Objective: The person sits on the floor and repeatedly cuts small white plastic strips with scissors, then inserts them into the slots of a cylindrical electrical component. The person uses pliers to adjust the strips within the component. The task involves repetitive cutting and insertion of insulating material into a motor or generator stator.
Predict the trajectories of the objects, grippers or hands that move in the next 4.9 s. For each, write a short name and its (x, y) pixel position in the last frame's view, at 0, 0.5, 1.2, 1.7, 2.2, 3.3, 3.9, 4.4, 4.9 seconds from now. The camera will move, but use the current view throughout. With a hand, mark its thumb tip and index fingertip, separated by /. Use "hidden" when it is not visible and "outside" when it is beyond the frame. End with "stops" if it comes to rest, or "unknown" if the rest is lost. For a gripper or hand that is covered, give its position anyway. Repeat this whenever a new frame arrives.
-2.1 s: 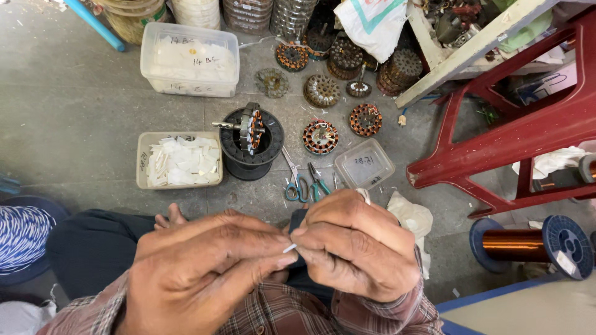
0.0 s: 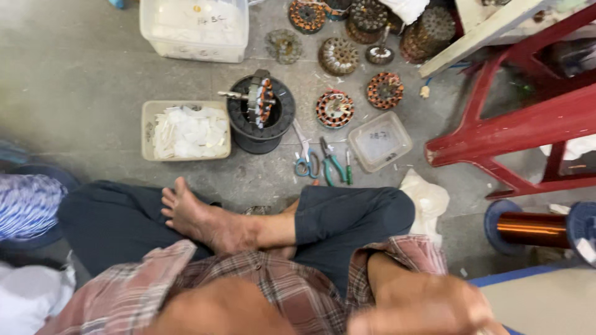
blue-handled scissors: (304, 153) (304, 153) (304, 153) (304, 153) (304, 153) (304, 153) (292, 142) (266, 146) (267, 149)
small white plastic strip: hidden (277, 161) (272, 108) (261, 90) (263, 90) (256, 107) (251, 114) (269, 120) (278, 127)
left hand: (301, 277)/(302, 258) (266, 169)/(269, 159) (250, 119)/(248, 114) (250, 116)/(242, 99) (250, 118)/(243, 100) (250, 106)/(252, 103) (249, 114)/(247, 103) (268, 123)/(270, 115) (275, 130)/(277, 121)
right hand: (357, 319)/(368, 320) (286, 164)/(287, 157) (275, 116)/(277, 104) (265, 88)/(264, 85) (263, 93)/(266, 86) (289, 124)/(287, 119) (296, 164)/(305, 151) (284, 199)/(290, 157) (279, 202)/(286, 158)

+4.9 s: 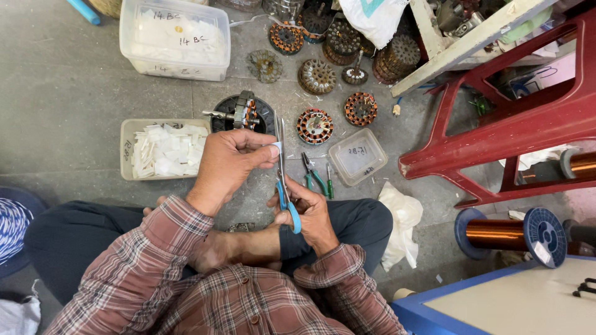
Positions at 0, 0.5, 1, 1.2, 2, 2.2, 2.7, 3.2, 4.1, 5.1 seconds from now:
blue-handled scissors: (282, 177) (280, 178) (291, 161) (289, 161) (289, 151) stops
copper-wound stator with steel shaft: (245, 114) (245, 114) (245, 114) (245, 114) (245, 114) (245, 114) (250, 120) (253, 124) (249, 127) (250, 122)
small white plastic strip: (276, 147) (273, 148) (269, 155) (264, 155) (264, 157) (264, 148) (269, 127) (254, 127) (247, 125) (246, 123)
left hand: (273, 150)/(274, 142) (272, 151)/(272, 142) (266, 158)/(265, 150) (258, 157)/(259, 151) (260, 157)/(255, 157) (259, 147)/(256, 145) (247, 154)/(254, 92) (253, 156)/(254, 97) (249, 157)/(250, 97) (235, 127)/(238, 115)
right hand: (276, 220)/(281, 176) (273, 219)/(281, 178) (282, 177)/(292, 154) (281, 176)/(285, 163) (270, 165)/(269, 151) (270, 154)/(270, 142) (272, 133)/(272, 126) (259, 129)/(260, 122) stops

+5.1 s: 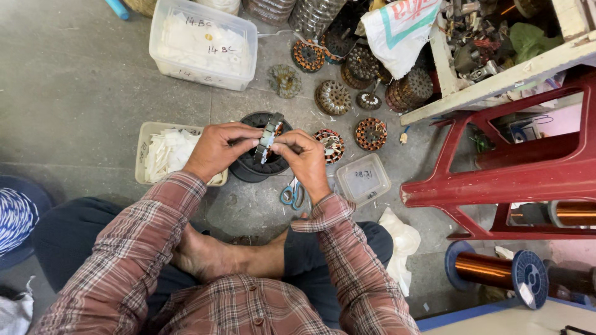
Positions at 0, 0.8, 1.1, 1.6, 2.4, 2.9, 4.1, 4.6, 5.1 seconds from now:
blue-handled scissors: (293, 188) (293, 188) (293, 188) (293, 188) (298, 182) (297, 181) (305, 200) (304, 211) (304, 211)
small white plastic strip: hidden hidden hidden hidden hidden hidden (272, 176) (296, 183) (295, 183)
left hand: (255, 143)/(260, 132) (256, 143)/(260, 133) (253, 143)/(257, 136) (250, 144)/(257, 138) (263, 172)/(271, 115) (214, 165)/(214, 161) (269, 181)/(270, 170) (293, 188)/(293, 179) (294, 187)/(293, 179)
right hand: (274, 147)/(275, 141) (271, 144)/(272, 137) (271, 145)/(273, 139) (275, 155)/(276, 141) (289, 203)/(295, 192) (288, 199)/(296, 189) (296, 228)/(299, 194) (288, 250)/(293, 206) (286, 248)/(293, 206)

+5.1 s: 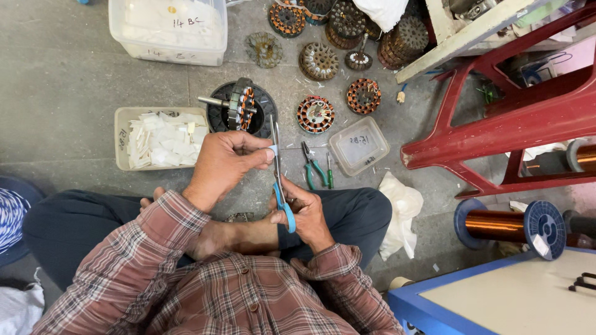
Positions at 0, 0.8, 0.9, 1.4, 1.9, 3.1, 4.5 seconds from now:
blue-handled scissors: (278, 177) (288, 152) (286, 152) (275, 152) stops
small white plastic strip: (272, 150) (263, 154) (260, 153) (261, 156) (251, 157) (240, 102) (242, 107)
left hand: (270, 154)/(270, 146) (259, 160)/(258, 151) (254, 157)/(254, 149) (253, 156)/(256, 152) (248, 152)/(245, 153) (241, 110)/(236, 96) (239, 115)/(235, 98)
right hand: (271, 218)/(278, 176) (280, 173)/(289, 146) (280, 173)/(285, 148) (268, 161)/(267, 154) (255, 166)/(255, 148) (250, 107)/(249, 98) (252, 109)/(252, 105)

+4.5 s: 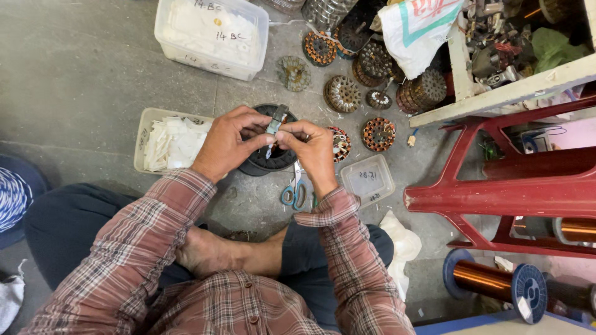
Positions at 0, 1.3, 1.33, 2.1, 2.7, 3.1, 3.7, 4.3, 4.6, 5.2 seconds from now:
left hand: (271, 141)/(269, 124) (265, 132)/(264, 127) (265, 132)/(264, 127) (268, 128)/(270, 125) (268, 125)/(267, 121) (265, 139)/(265, 126) (270, 145)/(264, 126) (273, 168)/(301, 110) (275, 166)/(288, 110) (238, 141)/(232, 121)
right hand: (280, 134)/(281, 130) (280, 136)/(284, 132) (280, 137)/(284, 133) (286, 132)/(285, 129) (281, 129)/(284, 127) (276, 134)/(278, 127) (277, 138)/(279, 132) (292, 199)/(297, 189) (287, 196)/(298, 185) (287, 196)/(300, 181)

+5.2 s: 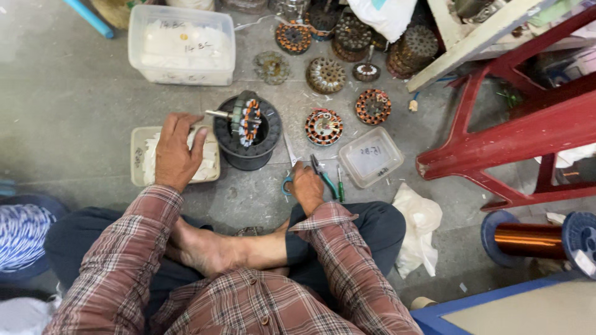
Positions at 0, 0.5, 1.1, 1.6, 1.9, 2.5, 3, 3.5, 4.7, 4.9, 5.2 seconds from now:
blue-handled scissors: (293, 165) (292, 167) (292, 164) (292, 165) (299, 162) (277, 210) (280, 212) (294, 182) (268, 193) stops
small white plastic strip: hidden hidden hidden (186, 149) (221, 161) (266, 179) (273, 181) (255, 171) (244, 167) (245, 144) (242, 110)
left hand: (209, 138)/(200, 122) (196, 165)/(195, 157) (187, 149)/(188, 141) (187, 150)/(186, 144) (219, 166)/(216, 145) (264, 183)/(265, 171) (271, 184)/(272, 174) (248, 172)/(252, 161) (242, 165)/(240, 163) (239, 146)/(239, 142) (239, 128)/(231, 114)
right hand: (287, 187)/(298, 169) (287, 185)/(294, 170) (287, 182)/(295, 168) (289, 177)/(296, 164) (292, 191)/(302, 162) (272, 253)/(280, 200) (270, 252)/(281, 200) (282, 204)/(298, 167) (250, 176)/(248, 159) (249, 151)/(248, 138) (250, 115)/(250, 107)

